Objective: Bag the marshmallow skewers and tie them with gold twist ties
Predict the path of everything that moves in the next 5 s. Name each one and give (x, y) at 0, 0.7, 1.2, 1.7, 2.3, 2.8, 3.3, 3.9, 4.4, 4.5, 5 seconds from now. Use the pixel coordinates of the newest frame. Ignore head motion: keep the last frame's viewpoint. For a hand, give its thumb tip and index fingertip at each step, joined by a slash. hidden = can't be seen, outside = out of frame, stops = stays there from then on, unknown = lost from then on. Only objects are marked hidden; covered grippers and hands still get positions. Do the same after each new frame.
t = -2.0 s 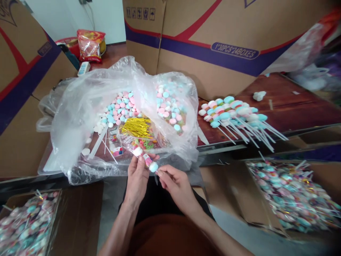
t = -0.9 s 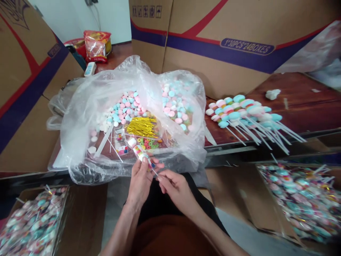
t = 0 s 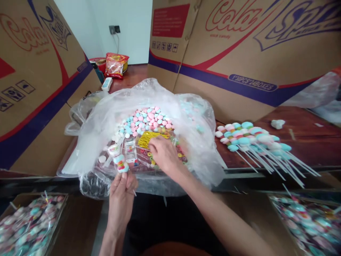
pastel marshmallow skewer: (119, 159) (131, 158) (133, 156) (134, 156) (134, 155) (152, 156) (156, 162) (152, 156) (158, 162) (147, 210) (150, 171)
small clear printed bag: (118, 158) (131, 155) (133, 155) (134, 155) (134, 154) (152, 155) (156, 161) (152, 155) (158, 161) (146, 213) (149, 169)
gold twist tie: hidden hidden hidden hidden (156, 135) (143, 172) (155, 181) (157, 174) (155, 180) (159, 182) (165, 198)
left hand: (128, 171)/(130, 176) (134, 171)/(136, 177) (135, 170)/(133, 171) (137, 169)/(133, 171) (138, 168)/(133, 170) (149, 173)/(147, 173) (156, 178)/(151, 184) (154, 172)/(150, 175) (150, 169)/(158, 171) (141, 174)/(154, 182) (159, 194)/(156, 186)
right hand: (152, 147)/(150, 151) (160, 137)/(156, 137) (160, 138)/(157, 137) (157, 139)/(155, 140) (157, 140)/(152, 142) (151, 172)/(155, 177) (158, 176)/(157, 178) (163, 174)/(154, 174) (162, 180)/(157, 186) (163, 181)/(163, 189) (180, 205)/(171, 212)

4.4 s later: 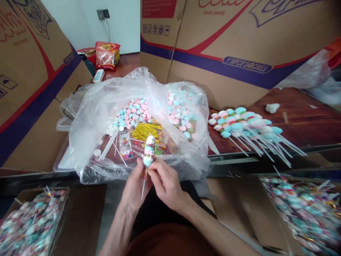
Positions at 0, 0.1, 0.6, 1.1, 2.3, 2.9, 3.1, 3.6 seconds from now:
pastel marshmallow skewer: (149, 151) (137, 196) (141, 160) hidden hidden hidden hidden hidden
small clear printed bag: (149, 150) (136, 199) (140, 158) hidden hidden hidden hidden hidden
gold twist tie: (147, 169) (149, 169) (157, 184) hidden hidden hidden hidden hidden
small clear printed bag: (125, 146) (125, 146) hidden hidden (152, 170) (157, 165) (152, 163) (141, 161)
left hand: (141, 158)/(150, 160) (131, 163)/(145, 171) (151, 181)/(149, 174) unknown
right hand: (153, 168)/(149, 173) (154, 168)/(153, 176) (168, 189)/(161, 196) (306, 201)/(290, 194) (165, 166)/(172, 179) (217, 149)/(211, 161) (239, 132)/(243, 130) (226, 158)/(222, 159)

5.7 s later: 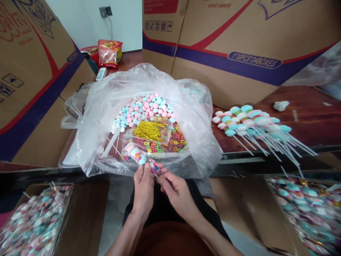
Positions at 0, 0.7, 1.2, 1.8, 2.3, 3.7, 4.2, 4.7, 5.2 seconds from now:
pastel marshmallow skewer: (137, 155) (119, 152) (125, 149) (148, 147) (148, 150) (153, 190) (190, 173) hidden hidden
small clear printed bag: (139, 156) (118, 151) (124, 147) (148, 146) (148, 148) (152, 193) (189, 170) hidden hidden
gold twist tie: hidden hidden hidden (141, 163) (146, 166) (161, 166) (207, 201) hidden hidden
small clear printed bag: hidden hidden hidden (125, 147) (125, 147) hidden hidden (128, 147) (135, 156)
left hand: (150, 162)/(155, 164) (125, 162)/(129, 164) (127, 160)/(129, 166) (145, 163)/(143, 163) (148, 164)/(144, 168) (133, 161)/(147, 163) unknown
right hand: (160, 177)/(162, 189) (151, 135)/(148, 138) (154, 129)/(151, 129) (148, 161)/(148, 165) (150, 162)/(154, 166) (166, 168)/(163, 173) (216, 205)/(202, 209) unknown

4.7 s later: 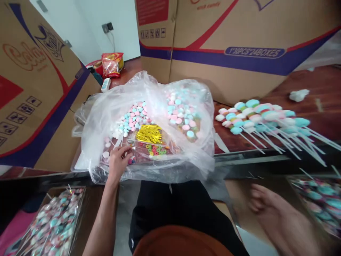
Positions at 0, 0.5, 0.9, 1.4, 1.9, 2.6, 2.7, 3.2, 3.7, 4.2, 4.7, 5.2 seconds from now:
pastel marshmallow skewer: hidden hidden hidden hidden hidden (221, 129) (203, 148) (184, 163) (173, 167) (167, 167) (160, 164) (148, 157)
small clear printed bag: (129, 151) (133, 159) (152, 173) (171, 173) (187, 165) (159, 151) (158, 151) (157, 156) (155, 159) (158, 162) (160, 163) (148, 158)
left hand: (131, 152)/(130, 148) (130, 155)/(133, 155) (144, 166)/(151, 167) (160, 166)/(157, 166) (165, 160)/(159, 162) (144, 153)/(148, 154) (144, 153)/(147, 154) (145, 152)/(145, 156) (144, 154)/(145, 158) (156, 158)/(157, 160) (161, 161)/(164, 163) (159, 166)/(163, 164)

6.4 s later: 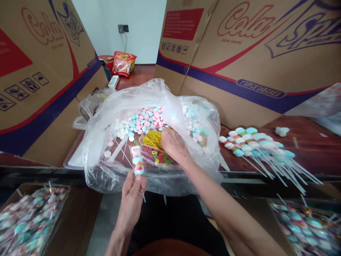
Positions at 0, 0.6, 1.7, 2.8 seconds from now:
pastel marshmallow skewer: (138, 162) (142, 155) (165, 159) (225, 184)
small clear printed bag: (137, 160) (142, 153) (165, 157) (225, 183)
gold twist tie: hidden (158, 146) (153, 169) (226, 211)
left hand: (142, 174)/(141, 181) (145, 168)/(143, 173) (161, 172)/(158, 180) (232, 206)/(211, 199)
right hand: (164, 136)/(162, 135) (161, 146)/(158, 148) (164, 175)/(164, 180) (235, 211)/(221, 206)

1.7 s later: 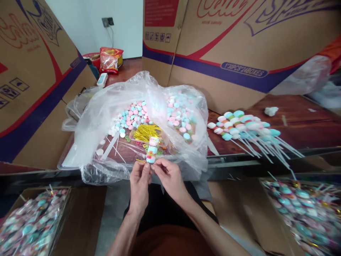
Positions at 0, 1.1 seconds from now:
pastel marshmallow skewer: (152, 151) (210, 168)
small clear printed bag: (152, 149) (210, 167)
gold twist tie: (142, 161) (211, 192)
left hand: (148, 163)/(147, 171) (215, 187)/(198, 183)
right hand: (153, 165)/(154, 171) (218, 191)/(206, 188)

